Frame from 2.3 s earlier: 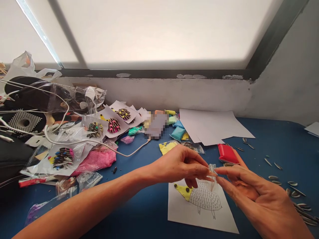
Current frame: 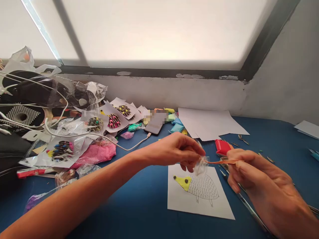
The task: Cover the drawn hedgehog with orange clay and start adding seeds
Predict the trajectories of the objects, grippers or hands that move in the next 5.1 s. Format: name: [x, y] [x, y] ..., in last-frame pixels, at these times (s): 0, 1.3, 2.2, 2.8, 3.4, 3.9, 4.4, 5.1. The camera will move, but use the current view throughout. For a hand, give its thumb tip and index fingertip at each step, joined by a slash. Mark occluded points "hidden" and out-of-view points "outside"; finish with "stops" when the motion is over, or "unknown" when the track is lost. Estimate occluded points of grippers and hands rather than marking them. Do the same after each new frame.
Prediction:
orange clay piece: hidden [220, 175] [227, 174] [226, 169] [207, 162] [209, 164] [210, 162] [209, 171]
small clear bag of orange clay: [201, 166] [207, 173] [181, 143] [163, 143] [150, 143] stops
left hand: [202, 158]/[207, 159] [206, 172]/[213, 163] [193, 141]/[183, 142] [175, 151]/[177, 152] [216, 161]/[221, 163] [218, 164]/[222, 170] [221, 164]/[210, 161] [215, 189]/[208, 178]

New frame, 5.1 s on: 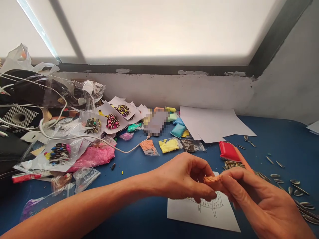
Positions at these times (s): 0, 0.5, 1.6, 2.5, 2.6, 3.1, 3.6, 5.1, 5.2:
orange clay piece: [212, 181] [214, 177] [213, 177] [214, 180] [215, 185] [214, 183] [216, 175] [211, 172] [213, 174]
left hand: [220, 202]/[212, 188] [222, 198]/[214, 176] [221, 190]/[214, 187] [226, 200]/[214, 198] [225, 205]/[212, 201] [232, 211]/[222, 189] [215, 175]/[218, 172] [216, 169]/[213, 175] [216, 175]/[215, 172]
right hand: [219, 175]/[214, 181] [217, 176]/[219, 181] [217, 180]/[213, 181] [221, 177]/[211, 175] [225, 177]/[212, 168] [217, 180]/[217, 183] [222, 176]/[217, 178] [217, 177]/[213, 176] unknown

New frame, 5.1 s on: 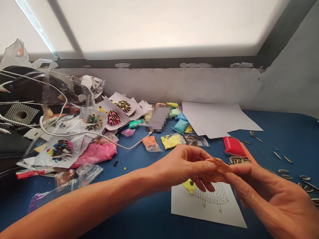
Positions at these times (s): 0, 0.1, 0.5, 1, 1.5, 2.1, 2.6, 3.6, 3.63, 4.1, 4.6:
orange clay piece: [218, 168] [220, 170] [218, 172] [215, 178] [220, 177] [217, 177] [218, 180] [213, 185] [214, 185] [220, 187] [223, 182]
left hand: [224, 166]/[220, 172] [224, 171]/[222, 168] [228, 177]/[217, 182] [220, 180]/[216, 167] [222, 172]/[213, 178] [220, 183]/[215, 179] [218, 169]/[216, 171] [203, 170]/[206, 167] [208, 178]/[209, 170] [227, 200]/[212, 174] [222, 178]/[217, 181]

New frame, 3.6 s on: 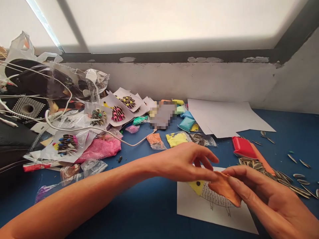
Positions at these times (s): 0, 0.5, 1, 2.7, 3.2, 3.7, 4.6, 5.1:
orange clay piece: [224, 188] [233, 191] [236, 186] [244, 179] [242, 180] [246, 183] [250, 182] [244, 183]
left hand: [219, 181]/[219, 171] [243, 207]/[223, 176] [236, 182]/[230, 185] [253, 179]/[245, 179] [239, 181]/[236, 178] [236, 187]/[245, 189] [259, 199]/[240, 181] [254, 182]/[235, 178]
right hand: [228, 179]/[217, 177] [225, 181]/[221, 178] [225, 186]/[221, 168] unknown

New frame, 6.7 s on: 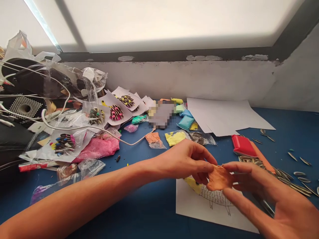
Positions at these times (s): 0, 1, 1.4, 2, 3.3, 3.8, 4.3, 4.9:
orange clay piece: [219, 179] [212, 181] [210, 180] [207, 182] [208, 184] [207, 185] [206, 186] [213, 186]
left hand: [217, 170]/[218, 170] [192, 162]/[203, 167] [195, 162]/[204, 167] [190, 168]/[210, 175] [190, 170]/[207, 180] [200, 199]/[202, 174] [201, 200]/[201, 180] [201, 203]/[205, 173]
right hand: [224, 190]/[222, 167] [223, 193]/[214, 183] [217, 191]/[210, 181] [215, 198]/[208, 185] unknown

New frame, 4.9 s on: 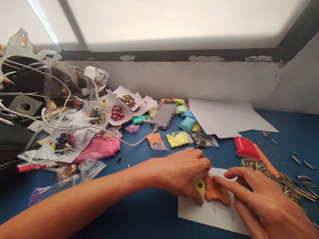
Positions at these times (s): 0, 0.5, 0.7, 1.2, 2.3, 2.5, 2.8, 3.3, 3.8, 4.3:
left hand: [204, 206]/[207, 175] [203, 206]/[208, 176] [204, 205]/[208, 176] [203, 205]/[206, 183] [203, 204]/[206, 185] [201, 202]/[205, 184] [202, 203]/[209, 188] [203, 203]/[208, 188] [202, 203]/[201, 183] [201, 202]/[202, 183]
right hand: [232, 191]/[215, 178] [238, 195]/[214, 179] [238, 193]/[216, 177] [238, 195]/[212, 175] [249, 200]/[219, 180] [248, 204]/[217, 180] [251, 200]/[220, 181] [256, 210]/[223, 181] [255, 198]/[228, 176] [217, 202]/[206, 191]

